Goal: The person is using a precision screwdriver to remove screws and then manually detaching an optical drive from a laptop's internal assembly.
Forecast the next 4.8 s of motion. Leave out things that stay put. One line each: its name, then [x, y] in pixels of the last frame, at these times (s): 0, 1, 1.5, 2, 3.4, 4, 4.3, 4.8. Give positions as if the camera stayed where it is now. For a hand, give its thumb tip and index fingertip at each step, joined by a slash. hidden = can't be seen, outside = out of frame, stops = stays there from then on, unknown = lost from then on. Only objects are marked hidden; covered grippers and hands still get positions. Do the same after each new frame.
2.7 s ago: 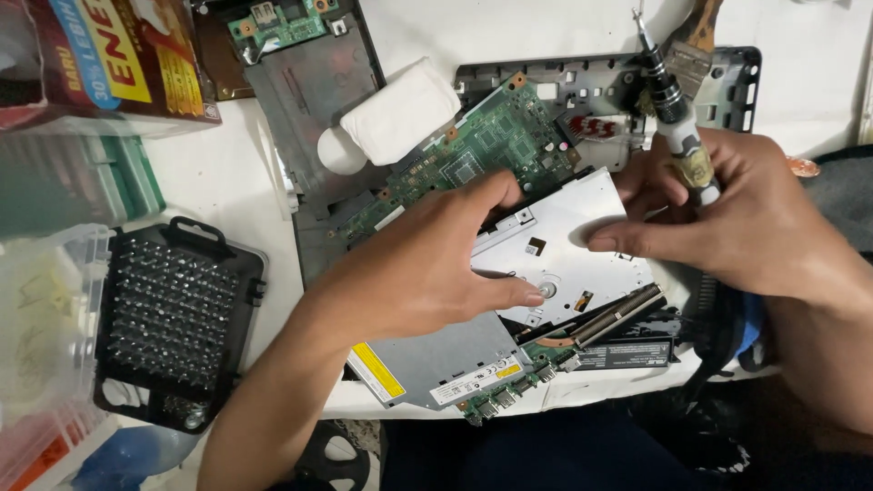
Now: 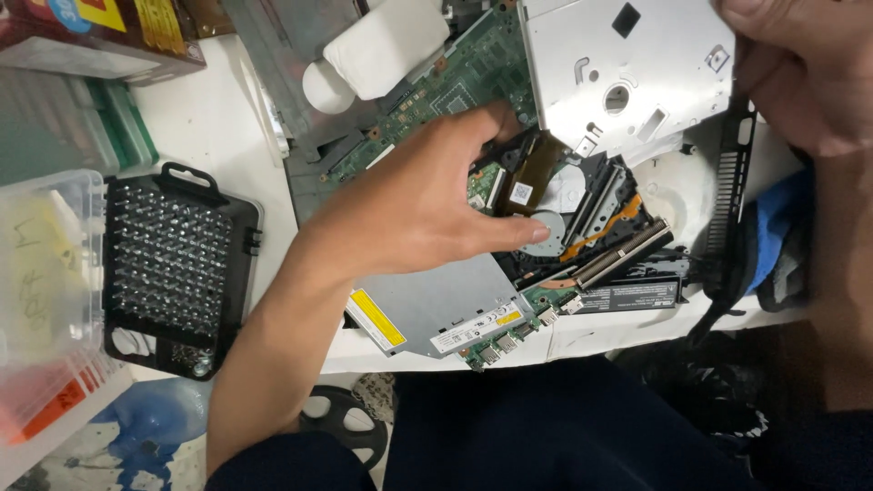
silver metal cover plate with cutouts: [625, 65] hidden hidden [689, 33] stops
optical drive with black tray and yellow label: [484, 259] [485, 259] [491, 265] [497, 286] [620, 448] [747, 456] [706, 415] [619, 386]
left hand: [547, 236]/[526, 162] [543, 231]/[464, 191] [556, 236]/[484, 206] [555, 263]/[564, 212] outside/[638, 436] outside outside/[715, 485] [542, 464]/[593, 429]

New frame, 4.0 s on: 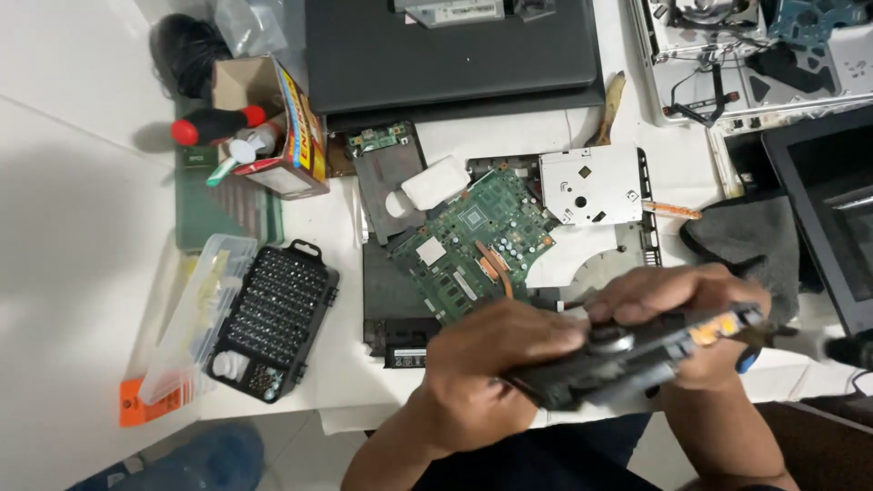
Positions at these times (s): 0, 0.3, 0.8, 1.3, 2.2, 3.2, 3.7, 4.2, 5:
optical drive with black tray and yellow label: [621, 357] [585, 318] [563, 352] [565, 366] [566, 368] [528, 266] [516, 318] [504, 355] [509, 365]
precision screwdriver: [808, 345] [791, 344] [749, 391] [743, 424] [738, 440] [641, 175] [618, 193] [584, 234] [569, 241]
left hand: [577, 365]/[573, 338] [540, 339]/[579, 327] [513, 371]/[545, 366] [545, 383]/[547, 386] [548, 380]/[546, 380] [527, 253]/[529, 237] [513, 311]/[509, 290] [509, 315]/[471, 355] [515, 330]/[521, 305]
right hand: [645, 345]/[687, 332] [677, 336]/[681, 340] [657, 367]/[661, 364] [631, 389]/[659, 402] [633, 379]/[658, 407] [557, 251]/[625, 243] [545, 263]/[604, 251] [535, 311]/[587, 290] [531, 317]/[518, 294]

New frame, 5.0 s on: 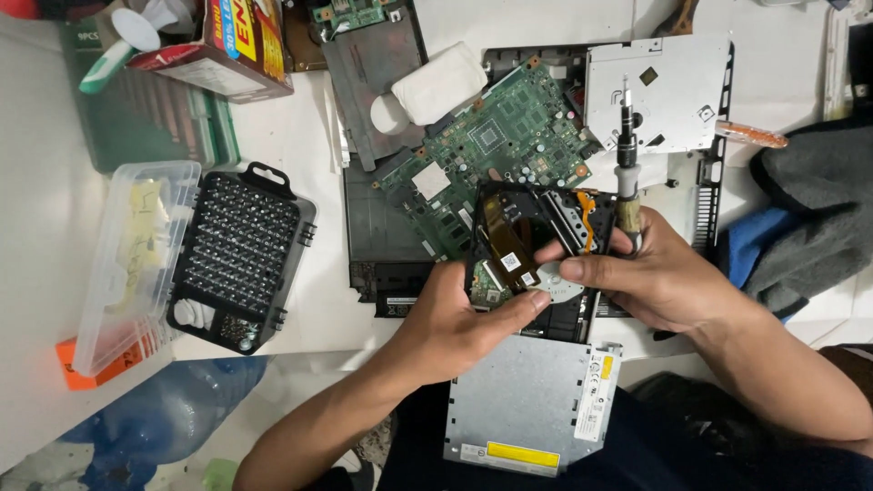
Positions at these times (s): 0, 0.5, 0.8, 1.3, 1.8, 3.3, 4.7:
silver metal cover plate with cutouts: [655, 94] [655, 94] [655, 94] [655, 94] [658, 93] [623, 297] [586, 325]
optical drive with black tray and yellow label: [535, 334] [533, 335] [513, 336] [501, 334] [522, 365] [545, 390] [535, 389]
precision screwdriver: [628, 177] [626, 180] [650, 183] [794, 88] [806, 32] [848, 91] [677, 147]
left hand: [551, 302]/[558, 264] [546, 302]/[549, 290] [530, 303]/[531, 297] [514, 292]/[514, 289] [544, 324]/[540, 323] [565, 357]/[571, 333] [550, 375]/[562, 345]
right hand: [565, 274]/[549, 242] [554, 280]/[547, 246] [605, 244]/[637, 262] [731, 130]/[759, 137] [693, 86]/[810, 87] [685, 206]/[790, 202] [612, 264]/[602, 213]

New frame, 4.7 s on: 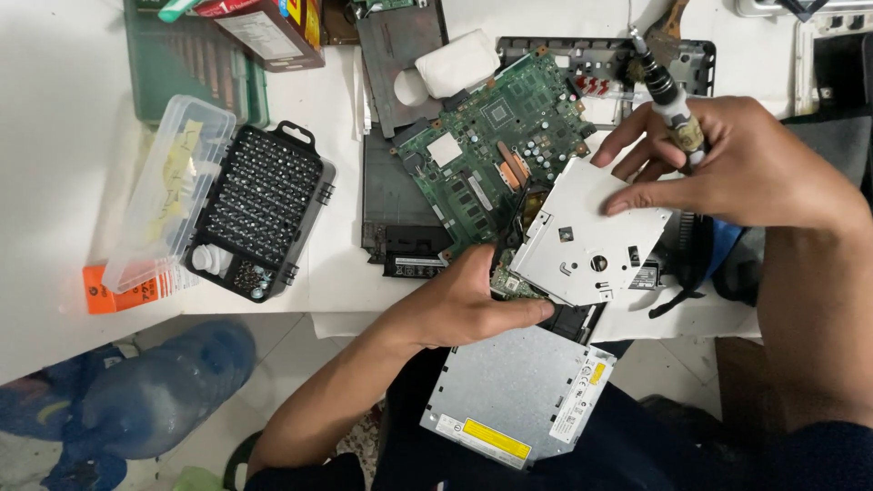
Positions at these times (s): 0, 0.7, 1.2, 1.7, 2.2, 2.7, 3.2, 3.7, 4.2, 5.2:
silver metal cover plate with cutouts: [593, 232] [583, 238] [571, 249] [562, 251] [566, 252] [560, 249] [573, 243] [573, 208] [576, 209] [569, 220]
optical drive with black tray and yellow label: [540, 327] [536, 319] [535, 319] [532, 320] [530, 319] [528, 318] [539, 315] [538, 296] [548, 284] [548, 294]
precision screwdriver: [671, 106] [672, 109] [668, 122] [646, 144] [667, 127] [648, 144] [657, 123] [676, 70] [686, 77] [695, 79]
left hand: [555, 310]/[566, 290] [515, 259]/[557, 271] [504, 243]/[526, 233] [505, 248]/[531, 234] [502, 245]/[524, 231] [529, 266]/[569, 275] [534, 269]/[525, 256] [554, 261]/[570, 255] [546, 244]/[565, 257] [572, 255]/[582, 246]
right hand: [613, 217]/[605, 170] [606, 205]/[692, 174] [598, 221]/[690, 190] [586, 227]/[674, 209] [589, 209]/[678, 193] [586, 210]/[632, 212] [594, 208]/[673, 187] [590, 169]/[662, 153] [584, 164]/[664, 162] [582, 175]/[657, 172]

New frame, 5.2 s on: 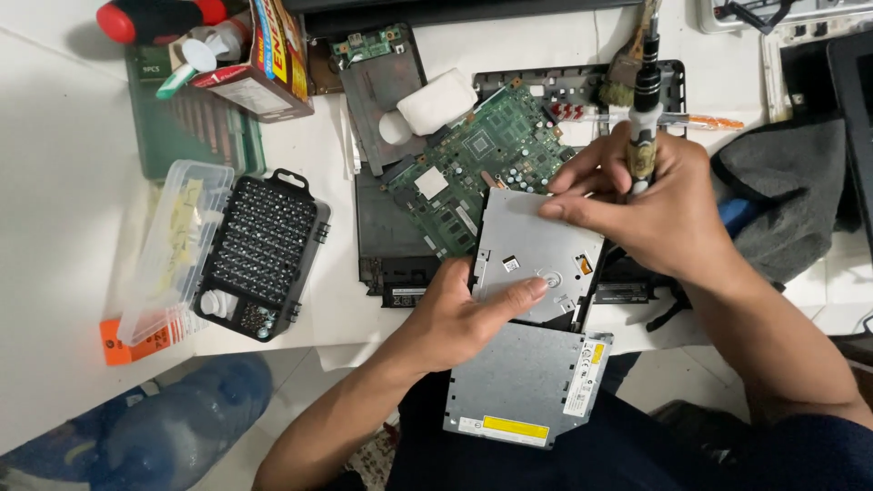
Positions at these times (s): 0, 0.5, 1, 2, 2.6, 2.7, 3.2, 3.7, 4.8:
silver metal cover plate with cutouts: [539, 255] [531, 253] [527, 253] [503, 241] [514, 239] [513, 240] [515, 238] [518, 262] [526, 275]
optical drive with black tray and yellow label: [529, 323] [524, 320] [525, 320] [520, 310] [528, 311] [527, 311] [529, 309] [532, 335] [537, 342]
precision screwdriver: [645, 116] [631, 148] [628, 144] [634, 247] [656, 222] [659, 224] [664, 226] [674, 253] [667, 261]
left hand: [545, 287]/[559, 274] [542, 295]/[552, 284] [538, 294]/[545, 263] [523, 277]/[521, 280] [532, 274]/[513, 296] [534, 272]/[528, 301] [532, 268]/[533, 276] [532, 291]/[539, 291] [540, 305]/[551, 292]
right hand: [553, 207]/[621, 202] [558, 244]/[627, 221] [555, 245]/[619, 223] [575, 334]/[647, 305] [566, 279]/[634, 282] [565, 277]/[634, 280] [566, 277]/[636, 280] [569, 301]/[643, 309] [566, 309]/[634, 320]

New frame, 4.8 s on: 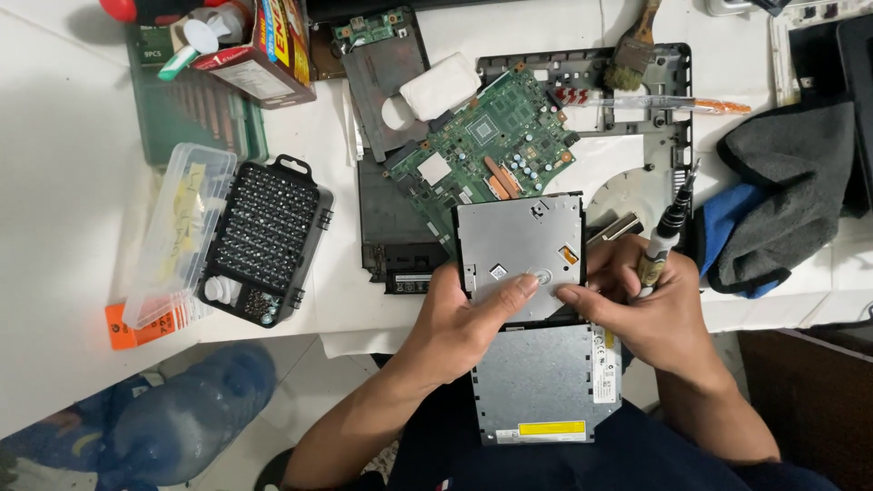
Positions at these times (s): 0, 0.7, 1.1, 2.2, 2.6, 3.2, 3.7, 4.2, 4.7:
silver metal cover plate with cutouts: [521, 256] [521, 255] [535, 238] [537, 242] [536, 246] [543, 245] [549, 243] [569, 243] [577, 248]
optical drive with black tray and yellow label: [532, 323] [532, 318] [538, 308] [537, 320] [537, 322] [539, 320] [547, 321] [567, 326] [576, 336]
precision screwdriver: [663, 241] [651, 226] [669, 225] [675, 222] [676, 223] [684, 223] [697, 223] [723, 213] [734, 214]
left hand: [534, 285]/[547, 273] [528, 284]/[541, 273] [530, 296]/[543, 284] [527, 305]/[540, 291] [525, 308]/[539, 292] [484, 283]/[540, 286] [493, 294]/[527, 285] [509, 289]/[547, 288] [512, 295]/[525, 336]
right hand: [561, 291]/[630, 301] [572, 276]/[630, 286] [583, 255]/[636, 281] [592, 247]/[638, 272] [591, 250]/[640, 275] [588, 258]/[647, 277] [594, 256]/[655, 275] [615, 251]/[677, 274] [627, 260]/[690, 277]

